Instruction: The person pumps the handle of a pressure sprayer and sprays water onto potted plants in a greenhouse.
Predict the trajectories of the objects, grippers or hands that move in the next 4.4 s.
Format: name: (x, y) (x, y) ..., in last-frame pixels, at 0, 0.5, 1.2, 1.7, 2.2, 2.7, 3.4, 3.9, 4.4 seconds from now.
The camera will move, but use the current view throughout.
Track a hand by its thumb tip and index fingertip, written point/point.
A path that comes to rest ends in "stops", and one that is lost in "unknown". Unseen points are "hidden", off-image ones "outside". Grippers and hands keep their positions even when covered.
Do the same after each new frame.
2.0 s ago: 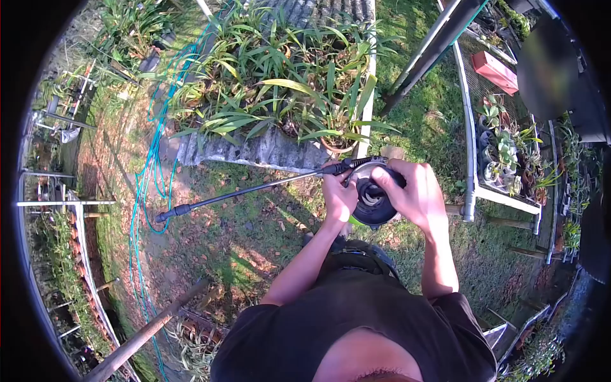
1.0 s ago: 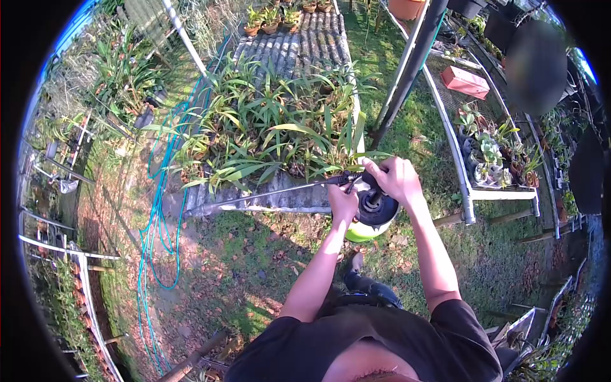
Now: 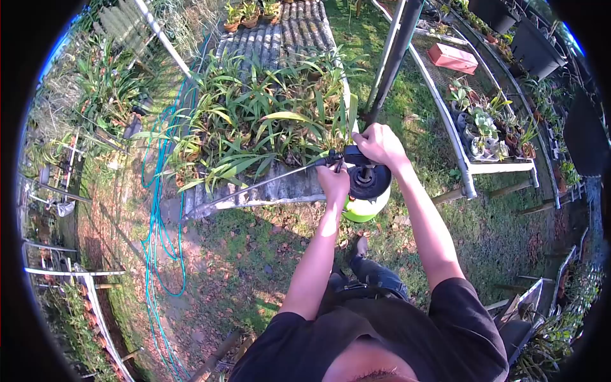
left hand: (343, 161)/(330, 155) (344, 164)/(331, 157) (348, 164)/(336, 159) (346, 169)/(335, 162) (346, 163)/(334, 157) (349, 169)/(348, 164) (342, 164)/(328, 159) stops
right hand: (354, 133)/(367, 140) (359, 129)/(370, 133) (359, 142)/(371, 146) (355, 150)/(367, 175) (359, 142)/(363, 164) (357, 157)/(368, 163) (349, 125)/(359, 121) (353, 131)/(368, 142) (356, 141)/(362, 143)

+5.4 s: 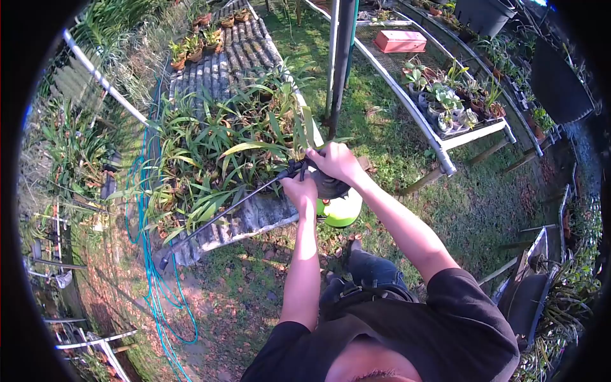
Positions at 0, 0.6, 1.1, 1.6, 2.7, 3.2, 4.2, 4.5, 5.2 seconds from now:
green pressure sprayer tank: (338, 194) (333, 192) (335, 193) (338, 196) (350, 207) (350, 210) (336, 189) (335, 195) (333, 182)
black spray wand: (234, 207) (230, 207) (227, 206) (228, 209) (235, 217) (236, 227) (245, 217) (242, 217) (229, 200)
left hand: (307, 171)/(294, 168) (305, 172)/(292, 170) (305, 170)/(291, 168) (308, 169)/(292, 167) (315, 182)/(300, 180) (318, 188)/(303, 186) (312, 179)/(299, 176) (313, 178)/(300, 172) (304, 170)/(293, 166)
right hand: (308, 152)/(326, 160) (302, 140)/(321, 149) (294, 146)/(314, 146) (298, 140)/(321, 134) (326, 153)/(328, 143) (335, 182)/(338, 170) (324, 168)/(333, 164) (319, 167)/(330, 161) (306, 135)/(316, 129)

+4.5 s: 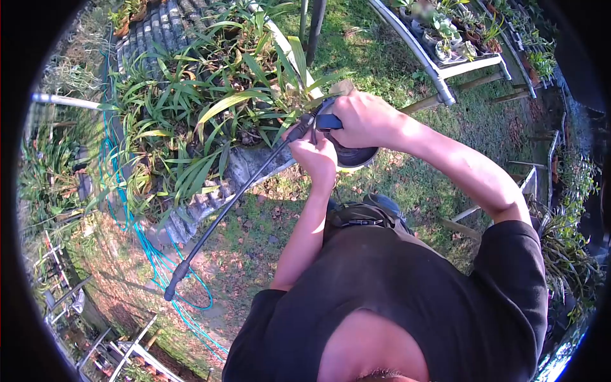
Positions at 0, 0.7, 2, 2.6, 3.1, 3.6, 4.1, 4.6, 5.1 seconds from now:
green pressure sprayer tank: (353, 151) (350, 136) (367, 159) (359, 159) (362, 155) stops
black spray wand: (241, 193) (219, 175) (228, 189) (218, 188) (221, 193) (222, 197) (235, 195) stops
left hand: (318, 128)/(301, 123) (303, 117)/(288, 114) (325, 128)/(309, 124) (325, 128)/(306, 124) (318, 130)/(301, 127) (322, 133)/(304, 133) (322, 125)/(309, 123) (322, 133)/(305, 131) (323, 135)/(313, 130)
right hand: (336, 123)/(346, 112) (323, 87)/(335, 77) (354, 137)/(356, 124) (343, 134)/(349, 119) (349, 121)/(353, 108) (352, 113)/(357, 98) (348, 133)/(353, 124) (360, 118)/(364, 110) (356, 146)/(357, 132)

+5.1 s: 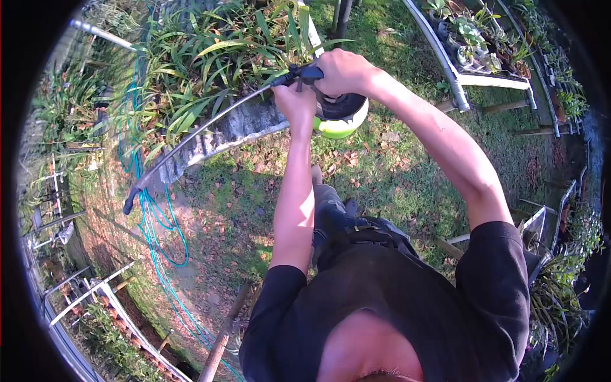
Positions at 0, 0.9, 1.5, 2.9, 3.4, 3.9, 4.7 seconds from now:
green pressure sprayer tank: (341, 109) (339, 109) (364, 159) (345, 152) (311, 117) (332, 107) (408, 91)
black spray wand: (208, 124) (224, 128) (216, 123) hidden hidden hidden hidden
left hand: (305, 83)/(296, 79) (309, 85)/(297, 78) (345, 125)/(340, 108) (323, 129)/(326, 113) (290, 90)/(299, 70) (315, 76)/(337, 57) (391, 65)/(407, 51)
right hand: (322, 84)/(329, 76) (323, 82)/(326, 75) (366, 113)/(364, 111) unknown

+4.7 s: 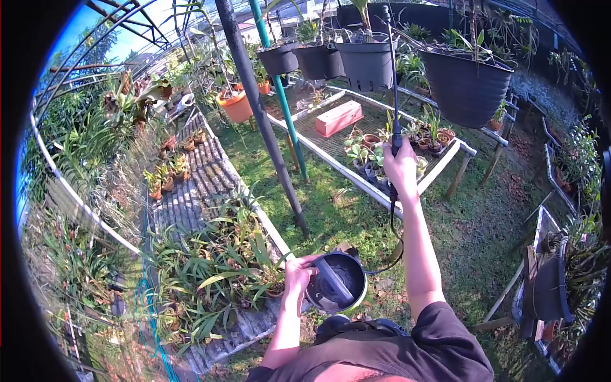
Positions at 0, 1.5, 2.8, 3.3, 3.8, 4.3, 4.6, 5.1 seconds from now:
green pressure sprayer tank: (335, 283) (303, 208) (393, 347) outside (390, 369) (324, 330) (293, 292) (295, 281)
black spray wand: (394, 95) (336, 66) (591, 176) hidden (568, 198) (493, 13) (455, 51) (384, 49)
left hand: (316, 272)/(322, 256) (288, 198)/(291, 184) (375, 326)/(391, 313) (419, 363)/(436, 347) (379, 345)/(392, 328) (304, 295)/(318, 279) (285, 258)/(296, 245) (287, 245)/(298, 234)
right hand: (387, 142)/(395, 146) (336, 104)/(341, 112) (565, 232)/(555, 235) unknown

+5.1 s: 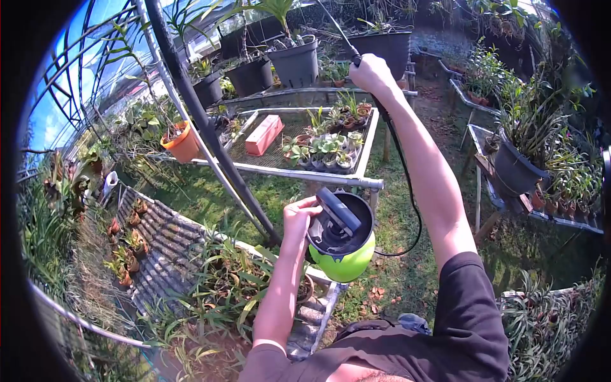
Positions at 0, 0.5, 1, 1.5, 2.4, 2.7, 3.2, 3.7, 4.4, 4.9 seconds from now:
green pressure sprayer tank: (341, 236) (397, 232) (453, 211) (451, 175) (413, 130) (407, 123) (392, 116) (391, 99) (393, 77) (369, 58)
black spray wand: (344, 38) (387, 95) (450, 162) (446, 135) (407, 112) (394, 110) (374, 100) (372, 58) (344, 44) (314, 34)
left hand: (319, 209)/(322, 196) (382, 214)/(384, 203) (443, 201)/(443, 193) (443, 166)/(444, 165) (413, 131)/(407, 133) (407, 124)/(401, 126) (395, 118)/(386, 120) (399, 98)/(393, 102) (397, 73)/(395, 76) (371, 50)/(374, 52)
right hand: (351, 65)/(361, 69) (411, 139)/(418, 143) (460, 199)/(460, 201) (461, 166)/(462, 165) (420, 121)/(425, 127) (410, 115)/(416, 120) (398, 102)/(402, 103) (382, 67)/(381, 70) (352, 55)/(350, 61) (321, 39)/(317, 44)

